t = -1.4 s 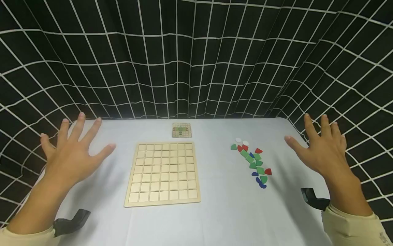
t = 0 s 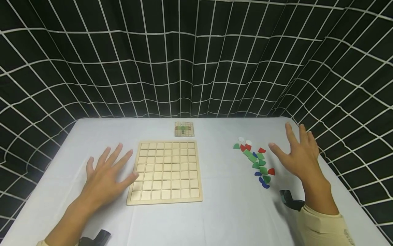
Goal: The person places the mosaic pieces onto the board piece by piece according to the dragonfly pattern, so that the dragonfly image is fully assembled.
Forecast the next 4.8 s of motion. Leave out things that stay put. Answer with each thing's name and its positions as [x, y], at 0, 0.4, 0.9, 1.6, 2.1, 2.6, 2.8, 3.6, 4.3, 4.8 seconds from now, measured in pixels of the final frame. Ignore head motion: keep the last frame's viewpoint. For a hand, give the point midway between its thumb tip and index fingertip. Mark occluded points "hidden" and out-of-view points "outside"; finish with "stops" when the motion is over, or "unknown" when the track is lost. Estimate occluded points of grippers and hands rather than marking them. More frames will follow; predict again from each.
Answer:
left hand: [138, 163] [141, 170] [144, 179] [146, 183] unknown
right hand: [284, 133] [280, 135] [277, 134] [271, 132] [263, 133] [259, 134] [258, 135] [254, 142] stops

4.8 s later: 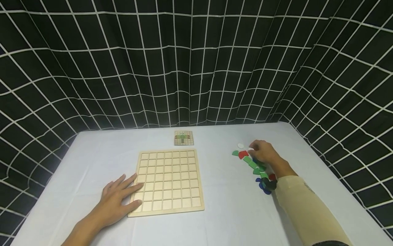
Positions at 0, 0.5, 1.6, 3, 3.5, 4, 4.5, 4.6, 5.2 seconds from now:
white round eye piece: [251, 149] [252, 149] [254, 148] [219, 139] [195, 140] [174, 143] [162, 151] [160, 152] [160, 160]
right hand: [254, 150] [255, 146] [256, 150] [221, 139] [198, 140] [176, 144] [163, 151] [161, 153] [161, 162]

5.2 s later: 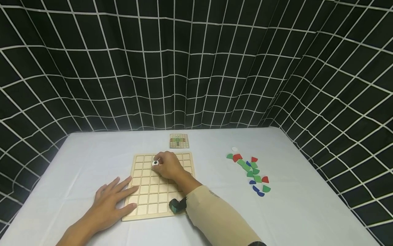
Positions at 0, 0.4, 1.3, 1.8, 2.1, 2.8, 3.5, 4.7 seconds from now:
right hand: [157, 164] [157, 164] [204, 148] [241, 133] [241, 134] [238, 148] [239, 150] [236, 152]

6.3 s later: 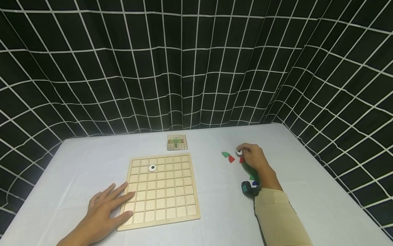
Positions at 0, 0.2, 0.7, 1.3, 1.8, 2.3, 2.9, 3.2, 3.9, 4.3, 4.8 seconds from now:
white round eye piece: [239, 152] [238, 152] [237, 151] [233, 151] [228, 155] [228, 155] [227, 155] [228, 154] [212, 150] [191, 151] [169, 154]
right hand: [244, 150] [242, 151] [240, 150] [237, 148] [235, 152] [232, 155] [230, 156] [231, 155] [215, 153] [193, 153] [171, 155]

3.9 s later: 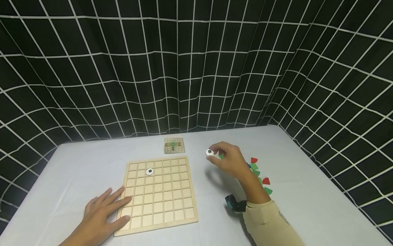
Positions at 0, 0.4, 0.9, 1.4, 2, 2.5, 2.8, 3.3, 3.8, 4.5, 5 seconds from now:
white round eye piece: [209, 152] [188, 153] [166, 156] [158, 163] [159, 170] stops
right hand: [212, 155] [190, 156] [168, 158] [160, 165] [161, 171] [161, 171] [162, 165] [185, 152] [219, 145] [224, 157] [222, 159]

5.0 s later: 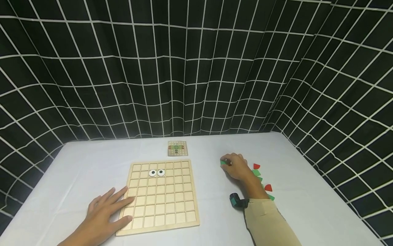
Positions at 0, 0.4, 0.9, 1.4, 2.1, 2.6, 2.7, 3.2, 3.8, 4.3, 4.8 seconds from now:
green quarter-circle piece: [223, 162] [222, 158] [210, 155] [183, 159] [164, 165] [161, 174] [162, 176] [161, 179] stops
right hand: [225, 163] [225, 159] [211, 155] [185, 159] [165, 165] [162, 175] [162, 176] [161, 180] [167, 170] [194, 163] [234, 159]

